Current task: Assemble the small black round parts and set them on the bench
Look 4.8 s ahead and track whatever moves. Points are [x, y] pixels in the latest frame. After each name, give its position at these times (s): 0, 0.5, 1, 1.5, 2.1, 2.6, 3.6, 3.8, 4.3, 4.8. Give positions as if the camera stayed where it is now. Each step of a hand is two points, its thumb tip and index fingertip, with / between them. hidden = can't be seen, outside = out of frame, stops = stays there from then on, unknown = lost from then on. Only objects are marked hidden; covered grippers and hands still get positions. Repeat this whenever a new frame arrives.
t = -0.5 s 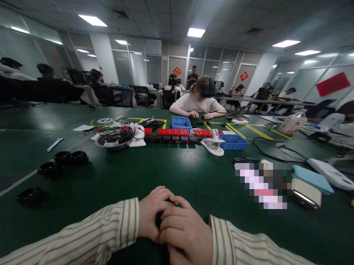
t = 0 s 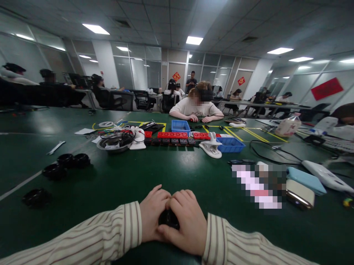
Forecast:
left hand: [172, 240]/[174, 212] [167, 243]/[174, 214] [175, 235]/[173, 210] [169, 243]/[169, 215] [168, 238]/[174, 214] [171, 243]/[178, 207] [172, 241]/[178, 204] [176, 239]/[174, 202] [167, 239]/[174, 215] [169, 238]/[178, 204]
right hand: [156, 227]/[166, 215] [170, 239]/[160, 241] [156, 226]/[166, 214] [173, 240]/[158, 237] [165, 228]/[163, 219] [171, 236]/[158, 218] [169, 232]/[161, 219] [159, 227]/[168, 208] [171, 233]/[161, 230] [162, 221]/[164, 211]

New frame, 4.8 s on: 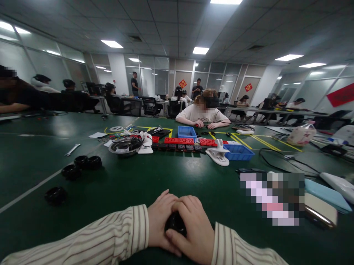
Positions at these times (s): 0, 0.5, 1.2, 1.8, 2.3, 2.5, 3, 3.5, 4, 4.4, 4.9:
black round plastic part: [176, 224] [174, 233] [173, 230] [175, 227] [176, 229] [175, 229] [175, 241] [174, 233] [175, 232] [174, 231] [174, 228]
left hand: [176, 248]/[184, 212] [175, 253]/[185, 216] [173, 250]/[181, 223] [177, 245]/[179, 220] [176, 264]/[184, 214] [178, 251]/[180, 221] outside/[185, 214] [174, 252]/[179, 225] [178, 258]/[182, 219] [171, 247]/[180, 226] [177, 246]/[183, 217]
right hand: [169, 228]/[171, 218] [174, 242]/[166, 237] [177, 239]/[168, 234] [171, 231]/[170, 223] [168, 253]/[168, 216] [162, 243]/[169, 224] [164, 251]/[162, 231] [170, 245]/[167, 235] [165, 247]/[169, 218] [177, 245]/[166, 236] [165, 241]/[169, 217]

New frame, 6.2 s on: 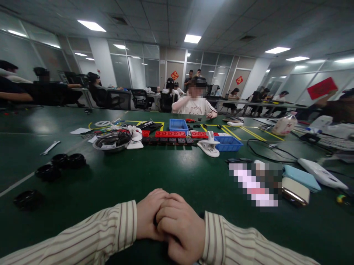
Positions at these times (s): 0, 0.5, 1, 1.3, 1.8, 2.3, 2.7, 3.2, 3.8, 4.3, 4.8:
black round plastic part: [164, 222] [166, 221] [167, 235] [166, 223] [164, 225] [166, 224] [163, 225] [167, 226] [167, 232] [164, 230] [167, 231]
left hand: [169, 239]/[177, 210] [169, 236]/[174, 212] [170, 245]/[180, 202] [173, 238]/[173, 209] [166, 246]/[178, 211] [167, 243]/[175, 213] [166, 251]/[178, 210] [169, 246]/[175, 215] [170, 256]/[181, 205] [163, 254]/[173, 223] [168, 264]/[177, 210]
right hand: [169, 245]/[163, 240] [157, 229]/[161, 214] [156, 259]/[153, 230] [151, 239]/[159, 217] [166, 244]/[155, 244] [157, 229]/[159, 220] [167, 246]/[156, 240] [158, 233]/[160, 224] [156, 252]/[155, 222] [162, 242]/[161, 232] outside/[158, 218]

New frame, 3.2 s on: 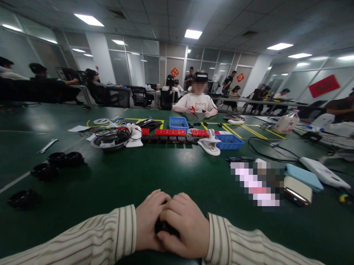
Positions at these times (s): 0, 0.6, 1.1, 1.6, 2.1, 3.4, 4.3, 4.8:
black round plastic part: [166, 227] [167, 234] [164, 231] [167, 232] [162, 226] [166, 235] [165, 236] [162, 235]
left hand: [168, 247]/[175, 215] [170, 258]/[181, 205] [162, 255]/[173, 223] outside/[177, 210] [163, 254]/[174, 220] [165, 261]/[178, 210] [168, 260]/[178, 212] [167, 262]/[172, 229]
right hand: [158, 236]/[159, 225] [155, 257]/[154, 224] [162, 244]/[160, 234] outside/[158, 220] [162, 248]/[160, 247] [161, 260]/[158, 229] [160, 263]/[156, 230] [158, 254]/[157, 244]

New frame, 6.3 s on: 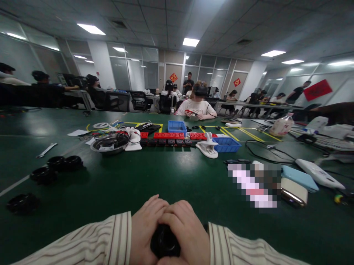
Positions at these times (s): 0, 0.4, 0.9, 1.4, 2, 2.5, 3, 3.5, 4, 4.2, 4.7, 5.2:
black round plastic part: [165, 241] [160, 235] [166, 238] [161, 235] [164, 240] [160, 235] [165, 241] [161, 234] [164, 240] [161, 237] [165, 245] [161, 238]
left hand: outside/[174, 219] [162, 264]/[170, 233] outside/[175, 216] [162, 264]/[171, 232] [169, 260]/[174, 221] outside/[178, 225] [171, 264]/[173, 228] outside/[177, 230] [169, 264]/[170, 231] outside/[172, 234] outside/[177, 215] outside/[172, 232]
right hand: outside/[157, 225] [153, 255]/[153, 246] outside/[156, 223] [153, 263]/[153, 256] outside/[157, 231] outside/[153, 262] [150, 263]/[157, 235] [159, 262]/[155, 262] [151, 254]/[158, 233] [156, 249]/[156, 248] outside/[153, 236] [154, 258]/[155, 252]

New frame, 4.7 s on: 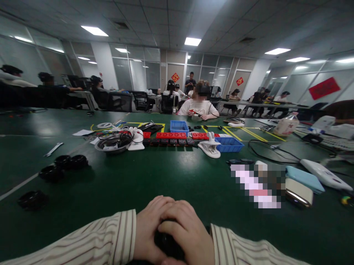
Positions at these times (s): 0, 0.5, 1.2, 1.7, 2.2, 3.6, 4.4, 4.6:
black round plastic part: [168, 242] [164, 236] [168, 239] [162, 232] [169, 239] [166, 240] [164, 232] [164, 234]
left hand: outside/[180, 214] outside/[175, 230] [171, 264]/[175, 227] outside/[177, 223] [170, 264]/[174, 227] [167, 254]/[181, 213] outside/[175, 229] outside/[181, 218]
right hand: outside/[157, 233] [158, 255]/[159, 249] [158, 261]/[162, 231] [160, 261]/[155, 253] [158, 256]/[162, 231] [167, 246]/[156, 241] [160, 263]/[161, 259] [161, 260]/[155, 252]

